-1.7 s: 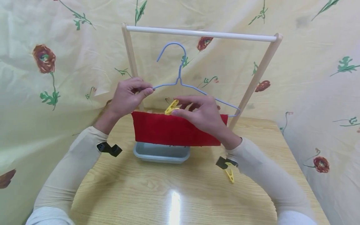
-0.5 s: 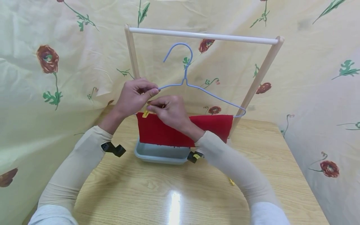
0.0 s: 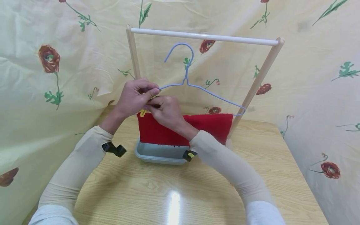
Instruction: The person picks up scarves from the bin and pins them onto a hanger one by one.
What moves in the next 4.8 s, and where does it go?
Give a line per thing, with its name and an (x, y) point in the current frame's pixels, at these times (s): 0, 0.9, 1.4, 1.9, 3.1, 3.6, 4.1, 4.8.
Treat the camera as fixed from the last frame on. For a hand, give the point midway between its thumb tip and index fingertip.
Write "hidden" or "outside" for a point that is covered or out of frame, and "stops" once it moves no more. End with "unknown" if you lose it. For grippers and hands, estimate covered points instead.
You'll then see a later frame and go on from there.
blue wire hanger: (186, 81) (188, 83) (188, 85) (190, 87) (186, 85) (183, 84) (180, 85) (179, 85)
yellow clothespin: (143, 112) (143, 116) (142, 119) (141, 119) (138, 113) (136, 112) stops
right hand: (149, 104) (149, 108) (150, 114) (149, 114) (178, 112) (205, 121) (228, 140) (239, 159)

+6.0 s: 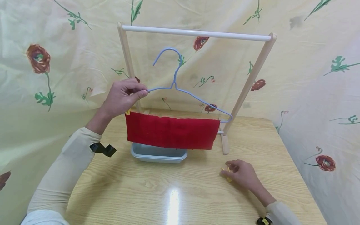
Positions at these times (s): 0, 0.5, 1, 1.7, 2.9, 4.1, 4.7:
yellow clothespin: (228, 174) (227, 172) (230, 171) (236, 155) (237, 126) (222, 118) (218, 120)
right hand: (229, 168) (229, 171) (234, 166) (239, 153) (245, 127) (234, 118) (228, 119)

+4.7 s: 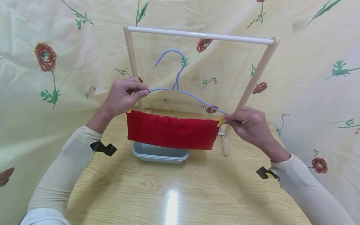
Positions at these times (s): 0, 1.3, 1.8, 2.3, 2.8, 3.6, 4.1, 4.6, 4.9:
blue wire hanger: hidden (177, 85) (177, 85) (178, 86) (178, 86) (180, 85) (181, 84) (186, 82) (193, 80)
red scarf: hidden (175, 132) (175, 132) (175, 133) (176, 133) (176, 132) (178, 131) (183, 130) (188, 129)
yellow clothespin: hidden (131, 111) (131, 112) (131, 113) (132, 112) (132, 112) (135, 111) (139, 106) (144, 104)
yellow clothespin: (221, 121) (222, 116) (221, 117) (223, 118) (223, 120) (223, 120) (223, 120) (230, 118) (235, 117)
right hand: (230, 121) (228, 115) (230, 110) (220, 102) (205, 100) (205, 100) (205, 97) (212, 93) (218, 92)

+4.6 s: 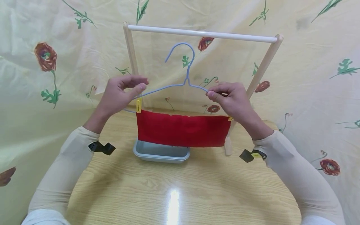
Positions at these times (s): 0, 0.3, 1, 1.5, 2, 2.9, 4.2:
blue wire hanger: (187, 81) (194, 79) (209, 71) (216, 67) (221, 57) (211, 52) hidden
red scarf: (183, 131) (189, 130) (199, 125) (204, 123) (208, 117) (202, 105) hidden
yellow clothespin: (138, 106) (143, 104) (156, 94) (161, 90) (167, 80) (171, 67) hidden
yellow clothespin: (231, 119) (236, 118) (250, 115) (257, 113) (262, 107) (245, 102) hidden
left hand: (151, 83) (136, 74) (139, 84) (147, 90) (148, 93) (147, 94) unknown
right hand: (213, 93) (219, 92) (234, 87) (241, 83) (245, 75) (231, 69) unknown

